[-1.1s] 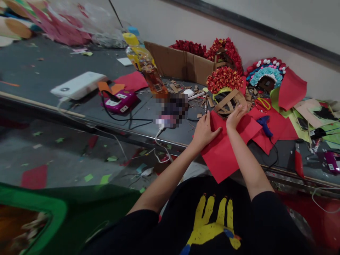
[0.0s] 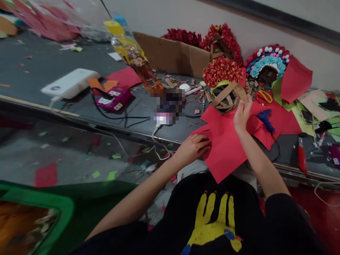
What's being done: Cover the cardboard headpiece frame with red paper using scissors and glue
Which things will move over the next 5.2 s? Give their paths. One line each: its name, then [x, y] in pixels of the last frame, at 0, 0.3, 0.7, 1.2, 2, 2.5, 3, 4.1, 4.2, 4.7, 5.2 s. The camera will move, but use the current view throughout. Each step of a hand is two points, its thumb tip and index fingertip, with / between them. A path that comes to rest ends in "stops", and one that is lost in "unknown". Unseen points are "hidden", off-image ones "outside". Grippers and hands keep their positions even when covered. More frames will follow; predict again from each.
left hand: [209, 147]/[211, 144] [209, 145]/[210, 145] [207, 141]/[209, 144] [203, 141]/[204, 144] [208, 142]/[208, 143] [209, 143]/[208, 144] [206, 146]/[205, 147] [218, 124]/[222, 123] [222, 127]/[227, 123] [222, 129]/[226, 123] [227, 134]/[231, 126]
right hand: [241, 103]/[247, 94] [233, 129]/[233, 121] [223, 149]/[221, 138] [223, 150]/[221, 138] [226, 128]/[233, 118] [221, 123]/[233, 114] [219, 123]/[234, 113] [227, 119]/[228, 123] [230, 117]/[230, 121] [238, 114]/[238, 112] [235, 124]/[234, 113]

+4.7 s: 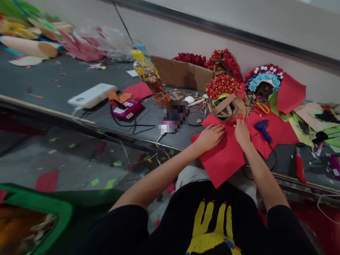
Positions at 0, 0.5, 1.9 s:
left hand: [221, 138]/[225, 132] [226, 143]/[229, 135] [216, 127]/[215, 115]
right hand: [236, 124]/[236, 122] [234, 133]/[232, 123] [225, 134]/[225, 124]

